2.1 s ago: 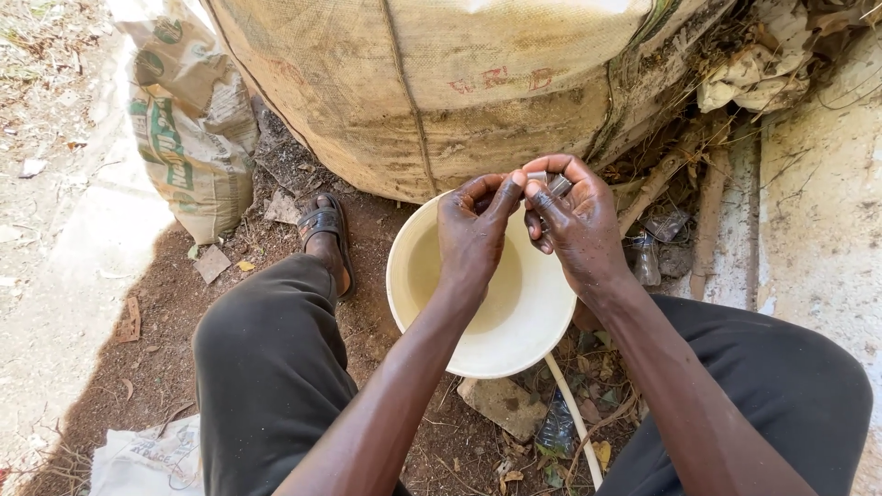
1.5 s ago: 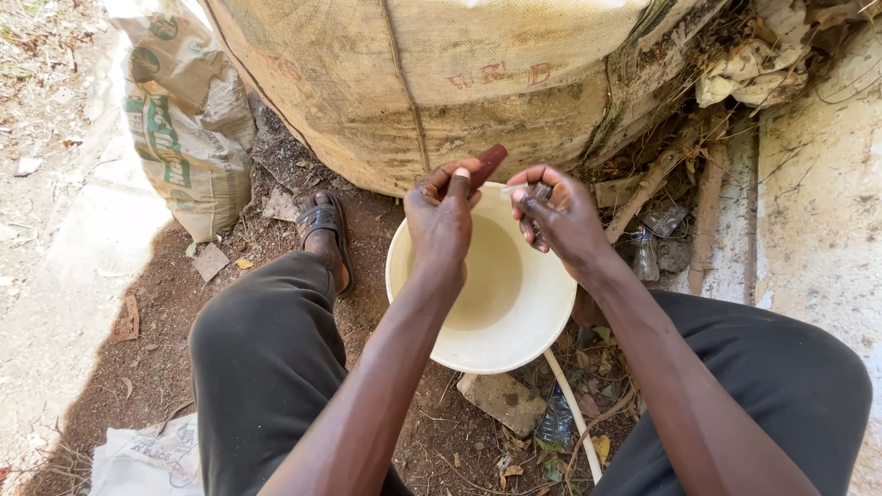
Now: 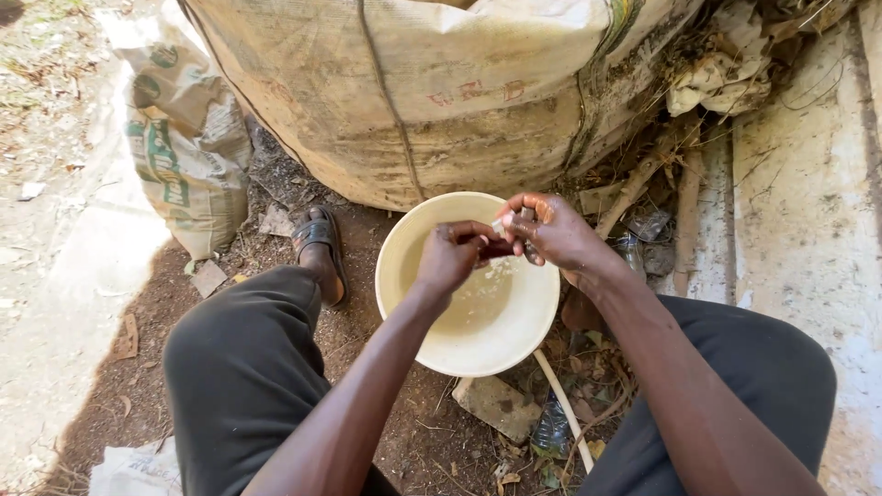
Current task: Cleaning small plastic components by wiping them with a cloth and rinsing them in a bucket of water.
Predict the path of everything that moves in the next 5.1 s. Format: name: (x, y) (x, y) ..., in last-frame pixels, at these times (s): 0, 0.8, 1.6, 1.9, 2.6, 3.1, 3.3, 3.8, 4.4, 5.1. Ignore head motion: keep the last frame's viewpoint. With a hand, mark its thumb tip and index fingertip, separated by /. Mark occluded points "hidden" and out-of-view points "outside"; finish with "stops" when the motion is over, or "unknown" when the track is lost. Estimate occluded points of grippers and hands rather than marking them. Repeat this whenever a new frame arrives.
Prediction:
rolled dark red cloth: (492, 249) (458, 211) (463, 210) (463, 211) (470, 188) (475, 174) (477, 168) (489, 172) (488, 171) (481, 177)
small clear plastic tube: (500, 227) (497, 206) (503, 198) (500, 199) (512, 202) (516, 181) (510, 180) (494, 182) (502, 177) (484, 191)
left hand: (484, 242)/(498, 240) (489, 200)/(492, 199) (492, 203)/(495, 197) (494, 200)/(495, 198) (458, 196)/(471, 183) (461, 187)/(476, 166) (464, 180)/(475, 154) (473, 191)/(481, 160) (469, 196)/(474, 161) (470, 202)/(476, 168)
right hand: (511, 223)/(508, 222) (501, 214)/(497, 197) (505, 207)/(499, 189) (499, 209)/(498, 187) (511, 212)/(496, 197) (512, 198)/(513, 180) (510, 198)/(507, 179) (491, 188)/(497, 182) (502, 180)/(506, 178) (490, 197)/(492, 190)

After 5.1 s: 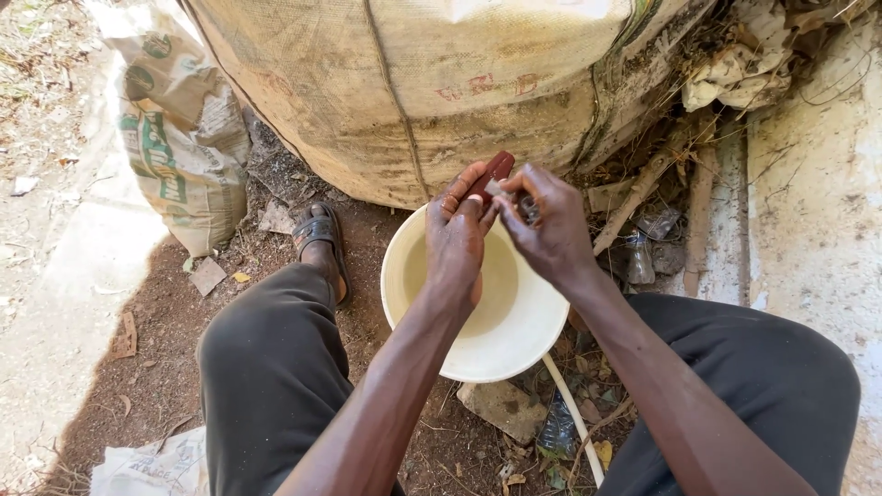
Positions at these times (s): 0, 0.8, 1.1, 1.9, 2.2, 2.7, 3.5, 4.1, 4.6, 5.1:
rolled dark red cloth: (492, 175) (513, 157) (516, 157) (512, 181) (513, 170) (533, 165) (523, 180) (504, 168) (527, 175) (522, 173)
small clear plastic tube: (495, 190) (512, 194) (510, 195) (523, 179) (507, 196) (524, 199) (542, 177) (533, 186) (522, 194) (533, 200)
small clear plastic tube: hidden (543, 238) (546, 241) (556, 197) (554, 216) (551, 244) hidden hidden hidden hidden
left hand: (480, 202)/(486, 166) (501, 184)/(502, 154) (505, 193)/(510, 161) (495, 205)/(506, 165) (502, 189)/(507, 157) (524, 185)/(529, 155) (508, 203)/(523, 166) (484, 198)/(491, 155) (506, 203)/(516, 164) (503, 197)/(511, 160)
right hand: (500, 197)/(504, 189) (530, 175)/(513, 185) (515, 185)/(493, 199) (510, 191)/(521, 185) (500, 204)/(511, 192) (528, 194)/(521, 198) (532, 190)/(534, 189) (539, 188)/(539, 192) (526, 201)/(532, 192) (528, 205)/(531, 202)

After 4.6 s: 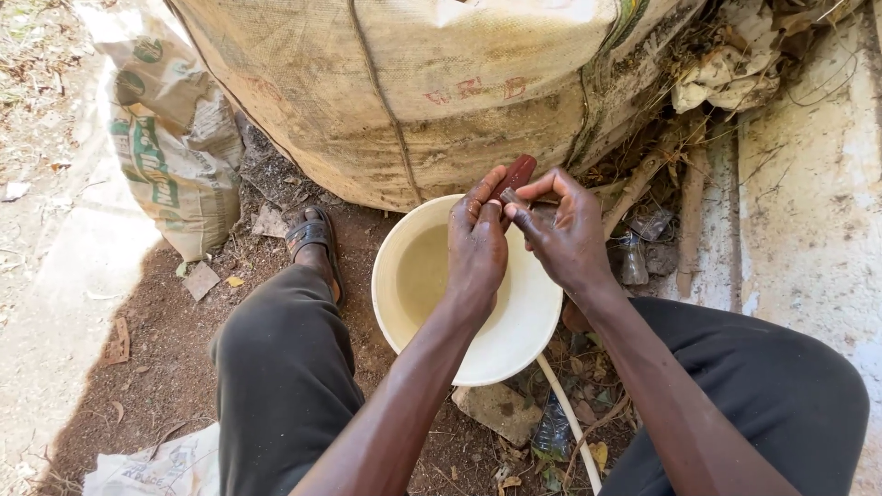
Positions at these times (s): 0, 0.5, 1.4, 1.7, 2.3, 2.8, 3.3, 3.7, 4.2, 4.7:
rolled dark red cloth: (514, 179) (509, 177) (524, 178) (515, 180) (513, 185) (499, 182) (508, 179) (510, 176) (505, 186) (502, 199)
small clear plastic tube: (509, 198) (521, 204) (517, 198) (516, 195) (517, 197) (529, 187) (524, 193) (514, 194) stops
left hand: (493, 207)/(502, 168) (490, 202)/(498, 165) (513, 199)/(524, 173) (494, 186)/(510, 169) (490, 193)/(509, 172) (483, 193)/(490, 171) (494, 194)/(504, 172) (496, 202)/(506, 166) (495, 211)/(501, 174) (501, 211)/(505, 175)
right hand: (512, 205)/(519, 196) (515, 209)/(518, 206) (528, 197)/(508, 206) (516, 200)/(518, 208) (508, 206)/(512, 214) (544, 189)/(527, 195) (535, 199)/(523, 183) (511, 190)/(508, 182) (511, 198)/(508, 190) (511, 193)/(509, 191)

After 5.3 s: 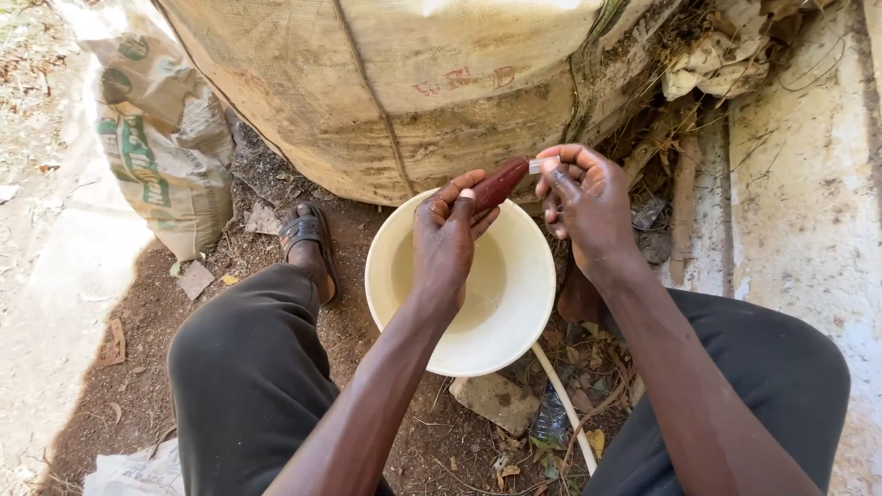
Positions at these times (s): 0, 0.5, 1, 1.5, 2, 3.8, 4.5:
rolled dark red cloth: (496, 186) (492, 189) (495, 174) (500, 173) (498, 173) hidden (467, 259)
small clear plastic tube: (539, 165) (519, 174) (493, 195) (501, 186) (491, 200) hidden (491, 250)
left hand: (470, 196)/(483, 171) (483, 199)/(490, 169) (485, 197)/(490, 161) (494, 198)/(498, 163) (481, 198)/(490, 159) (420, 283)/(424, 290) (462, 263)/(466, 247)
right hand: (550, 161)/(538, 161) (520, 181)/(524, 171) (488, 209)/(492, 196) (504, 183)/(503, 177) (485, 209)/(491, 200) (438, 289)/(434, 289) (496, 254)/(488, 257)

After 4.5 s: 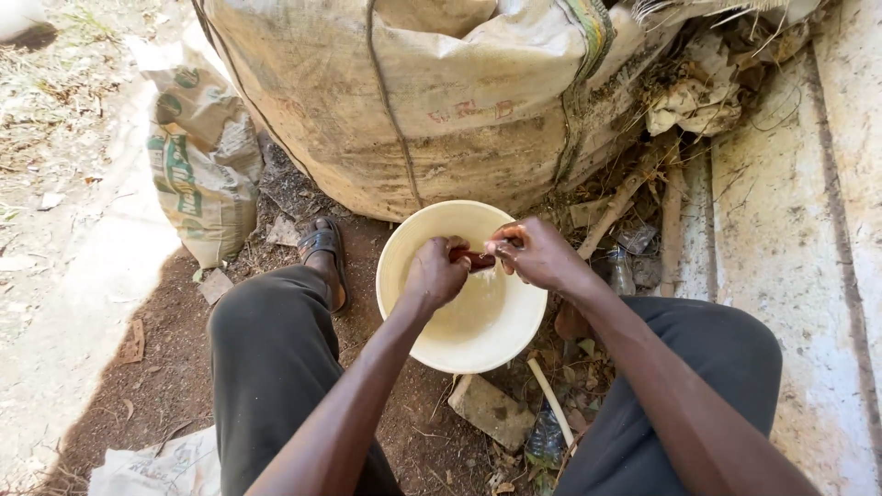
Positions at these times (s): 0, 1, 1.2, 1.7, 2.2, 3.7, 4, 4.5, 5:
rolled dark red cloth: (473, 259) (473, 179) (477, 175) (477, 199) (495, 173) hidden hidden hidden (480, 178)
small clear plastic tube: (493, 245) (503, 195) (505, 184) (499, 197) (506, 185) (494, 198) (493, 189) (473, 191) (493, 189)
small clear plastic tube: hidden hidden (525, 198) (518, 206) (528, 224) hidden hidden hidden (521, 224)
left hand: (467, 262)/(472, 249) (464, 189)/(471, 167) (468, 188)/(473, 164) (477, 222)/(486, 191) (516, 191)/(508, 170) (495, 188)/(491, 201) (484, 182)/(489, 189) (473, 182)/(478, 193) (470, 174)/(480, 181)
right hand: (497, 249)/(491, 252) (476, 217)/(471, 216) (503, 198)/(499, 184) (497, 201)/(494, 196) (516, 166)/(501, 200) (501, 192)/(498, 189) (492, 193)/(497, 187) (468, 189)/(475, 190) (504, 187)/(488, 187)

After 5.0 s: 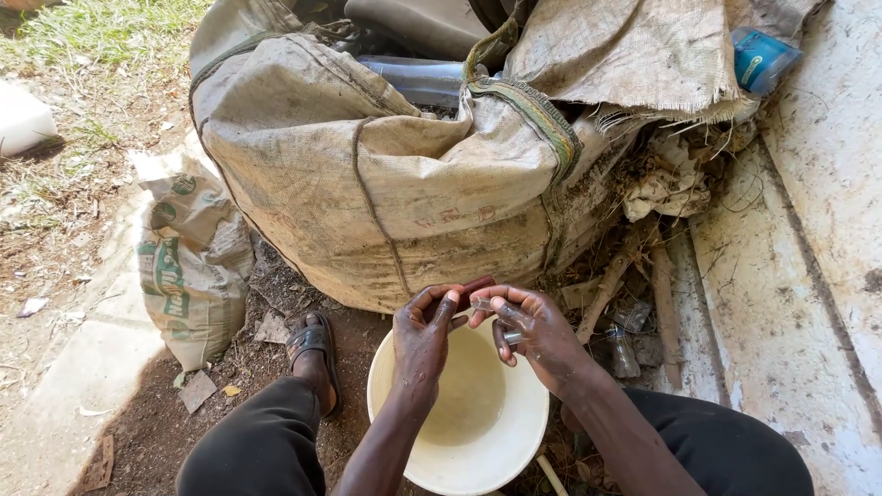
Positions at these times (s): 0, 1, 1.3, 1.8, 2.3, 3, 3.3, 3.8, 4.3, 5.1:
rolled dark red cloth: (467, 291) (463, 280) (463, 276) (480, 275) (474, 269) (459, 267) stops
small clear plastic tube: (481, 303) (508, 295) (516, 293) (490, 292) (478, 284) (461, 275) stops
small clear plastic tube: hidden hidden hidden (514, 335) (510, 318) (520, 291) (523, 290) (526, 286) hidden hidden
small clear plastic tube: (513, 338) (541, 329) (540, 328) (530, 331) (542, 329) (548, 324) (546, 324) (545, 323) hidden hidden
left hand: (457, 288)/(468, 292) (457, 293)/(463, 281) (462, 290)/(466, 274) (505, 294)/(504, 277) (483, 288)/(478, 273) (457, 277)/(455, 270) stops
right hand: (492, 301)/(475, 300) (517, 300)/(488, 276) (526, 278)/(492, 277) (529, 264)/(496, 284) (547, 261)/(493, 277) (529, 285)/(498, 266) (532, 279)/(498, 265) (539, 276)/(513, 278) (497, 291)/(499, 283) (481, 300)/(474, 291)

